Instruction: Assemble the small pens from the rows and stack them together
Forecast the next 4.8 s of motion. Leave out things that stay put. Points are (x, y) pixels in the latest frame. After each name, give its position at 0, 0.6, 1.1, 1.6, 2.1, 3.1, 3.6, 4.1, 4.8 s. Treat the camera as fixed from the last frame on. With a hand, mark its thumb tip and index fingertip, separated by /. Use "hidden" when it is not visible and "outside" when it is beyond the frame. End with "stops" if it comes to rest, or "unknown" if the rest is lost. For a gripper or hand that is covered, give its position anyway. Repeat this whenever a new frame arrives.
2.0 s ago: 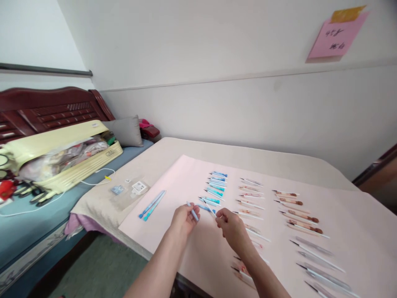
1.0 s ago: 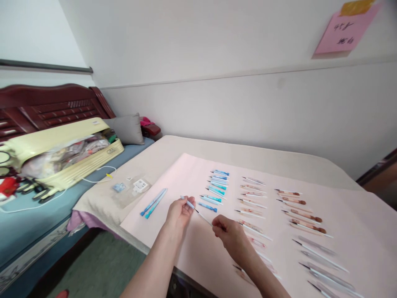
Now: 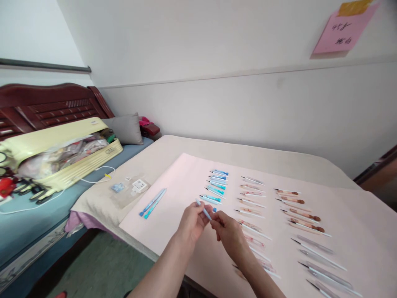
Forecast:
pale blue pen tip section: (204, 210) (194, 202) (188, 203) (195, 206) (183, 195) (194, 198) stops
white pen refill: (210, 219) (203, 209) (196, 214) (203, 219) (192, 201) hidden hidden hidden hidden
left hand: (203, 202)/(202, 203) (196, 198)/(194, 199) (189, 198)/(188, 197) (198, 201)/(196, 201) (183, 191)/(181, 191) (196, 192)/(196, 193) (199, 194)/(200, 194) (201, 193)/(202, 197) (200, 195)/(198, 191)
right hand: (215, 221)/(214, 225) (218, 209)/(220, 216) (214, 213)/(212, 211) (215, 213)/(209, 213) (211, 209)/(208, 210) (214, 218)/(210, 221) (211, 219)/(209, 224) (209, 218)/(205, 222) (207, 219)/(207, 228)

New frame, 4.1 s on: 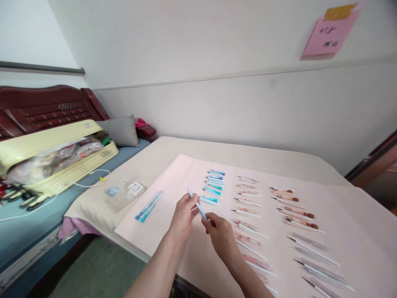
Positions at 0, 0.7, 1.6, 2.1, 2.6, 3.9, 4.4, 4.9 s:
blue pen barrel: (203, 214) (202, 214) (201, 215) (202, 217) (202, 218) (193, 220) hidden hidden
left hand: (197, 195)/(198, 198) (196, 197)/(194, 193) (197, 196)/(195, 194) (197, 198)/(194, 193) (201, 201)/(198, 197) (192, 202)/(194, 200) (157, 203)/(162, 200) (158, 201)/(162, 199)
right hand: (205, 220)/(201, 223) (203, 220)/(203, 230) (201, 221)/(204, 232) (202, 218)/(199, 225) (202, 217)/(199, 223) (196, 231)/(194, 218) (199, 225)/(197, 223) (206, 221)/(203, 221)

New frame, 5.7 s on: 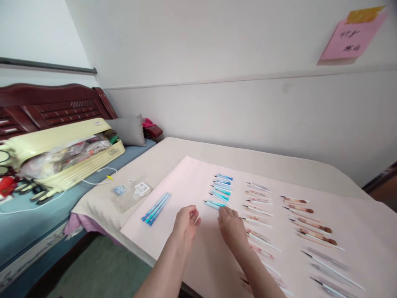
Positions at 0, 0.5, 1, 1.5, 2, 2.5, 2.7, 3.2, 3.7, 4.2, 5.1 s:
pale aqua pen tip section: (214, 206) (207, 214) (208, 217) (204, 211) (195, 205) (199, 205) (199, 205) (215, 215) (222, 215) (196, 204) (185, 198)
white pen refill: (213, 204) (209, 210) (208, 212) (213, 214) (210, 224) (211, 223) (212, 222) (221, 225) (229, 225) (208, 211) (196, 204)
teal pen barrel: (218, 204) (218, 204) (218, 204) (218, 204) (218, 204) (218, 204) (218, 204) (218, 204) (218, 204) (217, 204) (208, 212)
left hand: (196, 205)/(194, 206) (200, 210)/(200, 212) (208, 217)/(205, 217) (206, 211)/(204, 207) (194, 202)/(192, 199) (201, 204)/(200, 199) (201, 204)/(199, 199) (217, 213)/(217, 212) (234, 225)/(231, 226) (199, 204)/(197, 204) (187, 197)/(186, 196)
right hand: (223, 217)/(220, 213) (220, 221)/(217, 220) (220, 226)/(215, 225) (226, 226)/(221, 225) (223, 237)/(219, 237) (225, 235)/(220, 234) (225, 234)/(221, 234) (227, 228)/(225, 225) (236, 209)/(230, 210) (225, 209)/(222, 201) (216, 218)/(212, 220)

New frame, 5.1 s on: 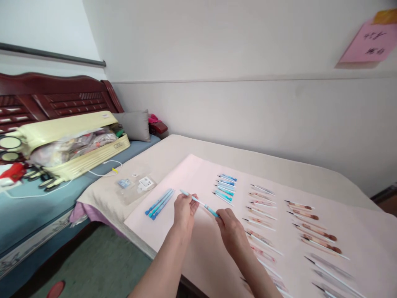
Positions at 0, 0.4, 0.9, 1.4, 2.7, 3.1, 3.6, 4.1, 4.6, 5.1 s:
pale aqua pen tip section: (189, 195) (198, 198) (202, 198) (204, 199) (201, 199) (201, 198) (203, 197) (205, 197) (208, 198) (201, 194)
teal pen barrel: (212, 211) (214, 213) (217, 215) (215, 213) (211, 217) (213, 219) (214, 218) (215, 218) (220, 224) (214, 217)
left hand: (191, 194)/(190, 194) (202, 198)/(201, 198) (209, 197)/(207, 199) (208, 196)/(207, 201) (207, 197)/(203, 193) (208, 198)/(205, 196) (209, 199)/(206, 205) (212, 200)/(212, 207) (217, 205)/(216, 212) (209, 201)/(209, 203)
right hand: (219, 217)/(216, 219) (223, 218)/(219, 221) (224, 218)/(219, 218) (220, 218)/(216, 219) (213, 219)/(210, 226) (214, 218)/(210, 224) (215, 217)/(212, 223) (217, 216)/(212, 221) (218, 214)/(214, 219) (218, 219)/(215, 216)

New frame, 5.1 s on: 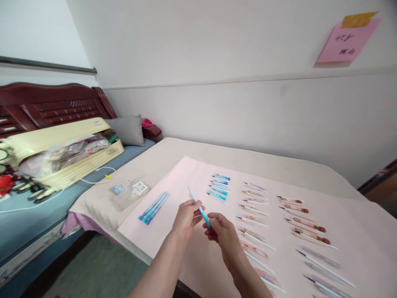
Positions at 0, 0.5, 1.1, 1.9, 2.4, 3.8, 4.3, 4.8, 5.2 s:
pale aqua pen tip section: (193, 195) (190, 192) (169, 200) (168, 198) (166, 202) stops
teal pen barrel: (205, 218) (198, 215) hidden hidden (154, 219) stops
white pen refill: (217, 199) (217, 199) (217, 199) (217, 199) (217, 199) (190, 207) (187, 204) (188, 204) (191, 204)
left hand: (201, 202)/(202, 203) (196, 200)/(197, 198) (163, 205)/(166, 205) (167, 204)/(168, 203) (201, 204)/(201, 207) (191, 202)/(191, 202) (187, 197)/(187, 199) (188, 197)/(188, 199) (190, 199)/(190, 199)
right hand: (210, 219)/(208, 216) (207, 225)/(206, 215) (212, 225)/(210, 218) (229, 212)/(227, 209) (227, 212)/(224, 208) (214, 210)/(214, 206) (216, 202)/(216, 202) (217, 203)/(216, 204) (215, 202)/(213, 201)

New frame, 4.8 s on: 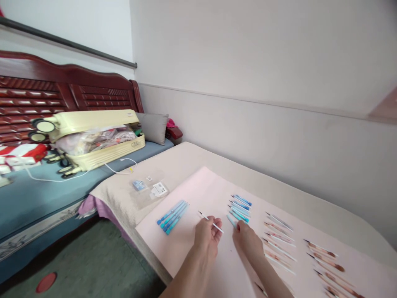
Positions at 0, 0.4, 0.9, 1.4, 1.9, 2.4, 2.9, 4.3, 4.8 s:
white pen refill: (211, 222) (214, 223) (243, 251) (260, 258) (260, 256) (252, 257) (236, 254) (216, 237) (216, 232)
pale aqua pen tip section: (231, 220) (232, 221) (257, 249) (266, 241) (264, 242) (255, 243) (238, 241) (209, 220) (205, 218)
teal pen barrel: (238, 217) (238, 217) hidden hidden hidden hidden hidden (234, 227) (226, 248)
left hand: (213, 215)/(212, 216) (217, 218)/(215, 218) (250, 246)/(251, 253) (269, 263)/(267, 272) (265, 263)/(265, 271) (264, 256)/(262, 265) (238, 233)/(239, 243) (211, 214)/(211, 215) (210, 214)/(209, 213)
right hand: (239, 228)/(237, 228) (238, 226)/(235, 225) (263, 244)/(266, 248) (276, 242)/(278, 244) (273, 242)/(273, 242) (267, 243)/(263, 240) (245, 249)/(243, 247) (239, 233)/(237, 237) (241, 260)/(237, 261)

